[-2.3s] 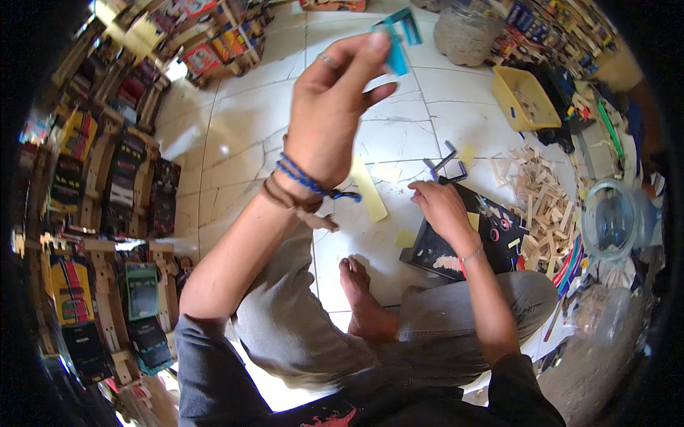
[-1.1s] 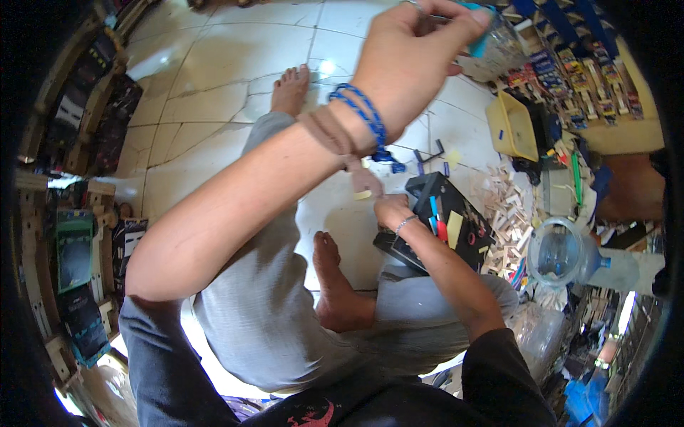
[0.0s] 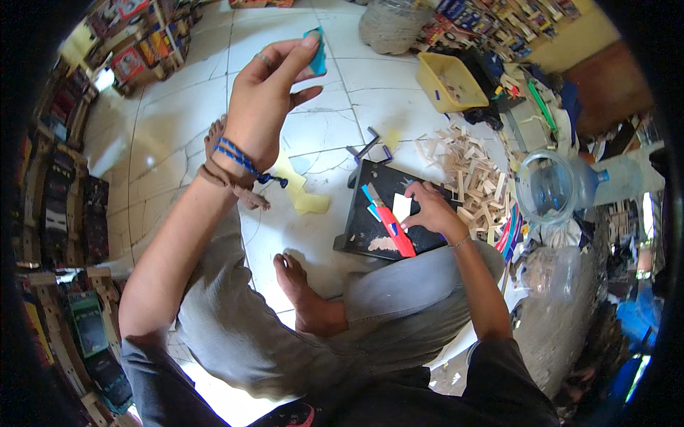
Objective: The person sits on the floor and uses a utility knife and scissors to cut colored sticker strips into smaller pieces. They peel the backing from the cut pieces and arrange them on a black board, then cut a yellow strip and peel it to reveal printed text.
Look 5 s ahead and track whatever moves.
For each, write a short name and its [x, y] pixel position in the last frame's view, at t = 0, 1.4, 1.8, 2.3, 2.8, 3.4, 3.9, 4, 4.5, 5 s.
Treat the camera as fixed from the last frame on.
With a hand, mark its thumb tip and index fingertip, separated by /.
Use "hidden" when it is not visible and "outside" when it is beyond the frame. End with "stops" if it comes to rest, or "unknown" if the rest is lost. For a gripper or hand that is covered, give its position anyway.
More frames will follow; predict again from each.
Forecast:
teal U-shaped frame piece with printed text: [316, 51] [408, 221] [505, 224] stops
teal rectangular sticker: [402, 207] [455, 189] [477, 145] [443, 177] [436, 182] [435, 182] [434, 183] [434, 183] [434, 184] [448, 177]
left hand: [312, 45]/[313, 49] [354, 240]/[359, 228] [408, 189]/[406, 170] [403, 164]/[404, 155] [407, 177]/[409, 166] [409, 175]/[410, 164] [404, 175]/[410, 155] [402, 176]/[406, 150] [399, 175]/[406, 164] [408, 185]/[423, 167]
right hand: [405, 226]/[410, 196] [448, 192]/[452, 175] [451, 153]/[445, 142] [431, 177]/[416, 168] [422, 185]/[409, 177] [423, 186]/[414, 174] [423, 189]/[420, 178] [424, 189]/[421, 177] [426, 187]/[418, 177] [425, 185]/[413, 176]

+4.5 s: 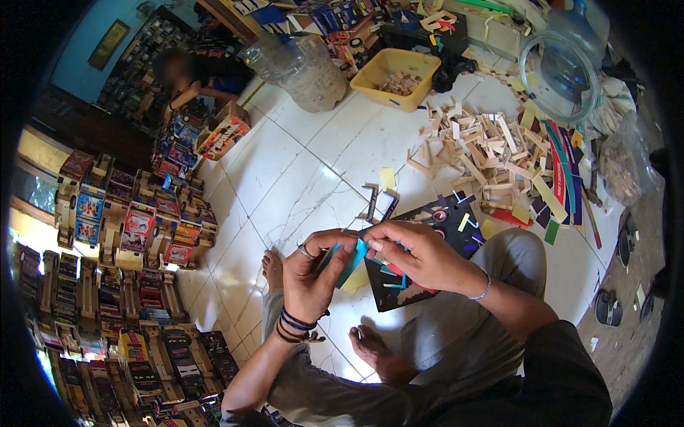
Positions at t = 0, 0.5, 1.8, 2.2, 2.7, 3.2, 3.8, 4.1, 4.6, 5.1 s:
teal U-shaped frame piece with printed text: [403, 281] [403, 281] [403, 281] [403, 281] [403, 281] [416, 260] [390, 219] [317, 223] [310, 223] [321, 219]
teal rectangular sticker: [351, 263] [360, 246] [357, 230] [353, 217] [382, 225] [416, 195] [411, 187] [401, 213] [389, 234] [390, 234]
yellow sticker backing paper: hidden hidden [365, 225] [391, 207] [489, 205] stops
left hand: [349, 254]/[349, 242] [360, 257]/[357, 238] [350, 246]/[346, 234] [329, 234]/[327, 232] [370, 244]/[362, 242] [396, 279]/[396, 252] [384, 242]/[385, 226] [329, 213]/[340, 203] [342, 214]/[360, 203] [348, 215]/[365, 206]
right hand: [379, 246]/[370, 241] [377, 244]/[368, 240] [380, 237]/[381, 226] [417, 210]/[423, 201] [389, 262]/[394, 217] [415, 197]/[426, 188] [413, 187]/[414, 173] [407, 200]/[402, 194] [391, 219]/[393, 218] [392, 220]/[393, 219]

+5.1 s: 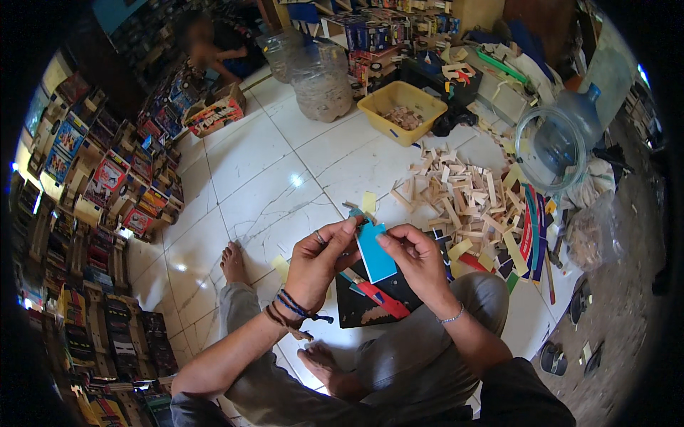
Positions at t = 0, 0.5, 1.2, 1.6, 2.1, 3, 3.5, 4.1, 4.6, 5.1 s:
teal U-shaped frame piece with printed text: [361, 219] [362, 219] [362, 220] [363, 220] [364, 220] [367, 218] [371, 215] [380, 219] stops
left hand: [345, 226]/[359, 221] [342, 220]/[358, 219] [341, 219]/[360, 220] [341, 219]/[359, 220] [345, 223]/[360, 221] [359, 240]/[352, 215] [357, 241]/[352, 219] [357, 243]/[346, 218] [362, 246]/[350, 216] [363, 248]/[355, 220]
right hand: [382, 240]/[382, 240] [381, 242]/[382, 241] [379, 242]/[381, 242] [379, 243]/[381, 242] [378, 244]/[380, 242] [377, 246]/[379, 242] [375, 251]/[376, 247] [370, 253]/[382, 248] [370, 254]/[383, 251] [372, 259]/[387, 256]

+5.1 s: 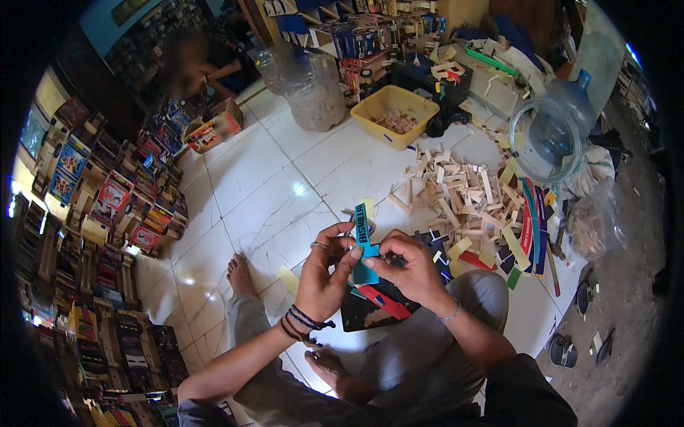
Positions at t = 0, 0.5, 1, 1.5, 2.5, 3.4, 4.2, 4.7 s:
teal U-shaped frame piece with printed text: [362, 227] [379, 210] [365, 224] [313, 257] [350, 299] [355, 294] [383, 278] [383, 278]
teal rectangular sticker: [366, 268] [373, 246] [368, 247] [362, 250] [358, 305] [358, 312] [374, 304] [372, 306]
red utility knife: [383, 302] [383, 302] [383, 302] [383, 302] [375, 289] [405, 281] [391, 301] [388, 299]
left hand: [358, 254]/[350, 227] [363, 255]/[347, 223] [358, 256]/[355, 235] [335, 250]/[329, 231] [345, 286]/[350, 280] [355, 286]/[362, 281] [373, 292]/[380, 273] [373, 293]/[382, 274]
right hand: [368, 264]/[383, 260] [375, 257]/[387, 245] [370, 267]/[372, 254] [367, 271]/[375, 222] [376, 297]/[381, 277] [404, 288]/[398, 271] [415, 310]/[389, 297] [413, 310]/[386, 296]

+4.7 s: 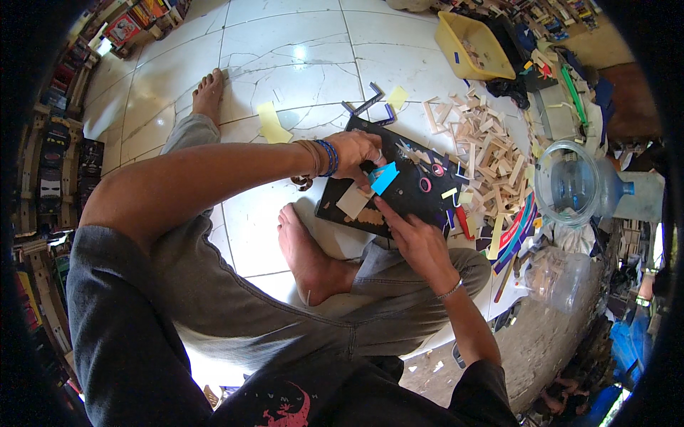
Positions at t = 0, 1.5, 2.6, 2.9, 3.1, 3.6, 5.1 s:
teal U-shaped frame piece with printed text: [383, 177] [381, 177] [381, 164] [381, 146] [376, 164] [367, 182] [364, 187]
teal rectangular sticker: [354, 200] [353, 199] [376, 188] [384, 174] [383, 187] [384, 193] [382, 187]
red utility knife: [379, 204] [376, 202] [414, 222] [413, 217] [399, 205] [406, 206] [391, 207]
left hand: [363, 187]/[384, 172] [363, 190]/[386, 172] [375, 164]/[380, 153] [367, 161]/[368, 146] [369, 174]/[367, 154] [352, 208]/[362, 188] [351, 206]/[374, 198]
right hand: [397, 230]/[382, 199] [395, 230]/[380, 198] [411, 231]/[426, 200] [407, 229]/[421, 200] [397, 226]/[405, 196] [399, 228]/[410, 199] [396, 239]/[394, 201]

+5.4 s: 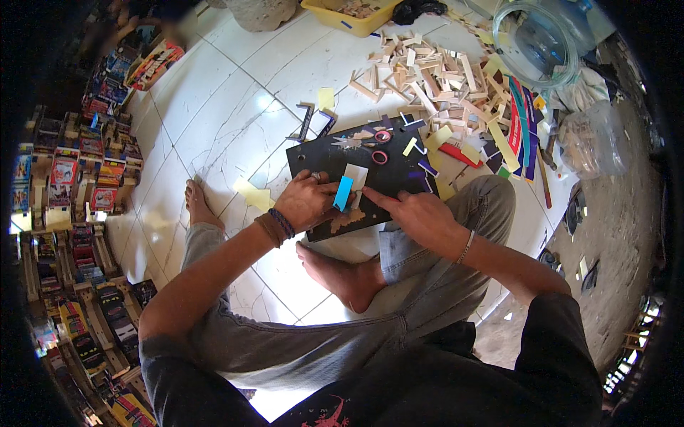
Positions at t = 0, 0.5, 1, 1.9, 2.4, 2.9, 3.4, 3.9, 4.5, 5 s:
teal U-shaped frame piece with printed text: [342, 193] [347, 190] [355, 184] [348, 174] [349, 173] [349, 171] [349, 165] [350, 162] stops
teal rectangular sticker: [355, 183] [357, 181] [359, 181] [360, 201] [361, 201] [360, 199] stops
red utility knife: [368, 194] [373, 195] [385, 194] [375, 195] [374, 197] [373, 195] [367, 192] [375, 200] [387, 212] [366, 197]
left hand: [339, 217]/[354, 198] [340, 216]/[352, 197] [350, 213]/[344, 194] [343, 187]/[349, 172] [344, 187]/[347, 172] [348, 187]/[344, 167] [346, 179]/[343, 162] [346, 178]/[343, 159] [346, 180]/[342, 161] [350, 182]/[347, 161]
right hand: [402, 212]/[368, 186] [405, 211]/[372, 188] [404, 210]/[382, 182] [393, 218]/[373, 184] [391, 223]/[372, 187] [391, 223]/[371, 188] [389, 224]/[370, 189] [394, 230]/[375, 193] [407, 242]/[387, 204] [389, 225]/[365, 192]

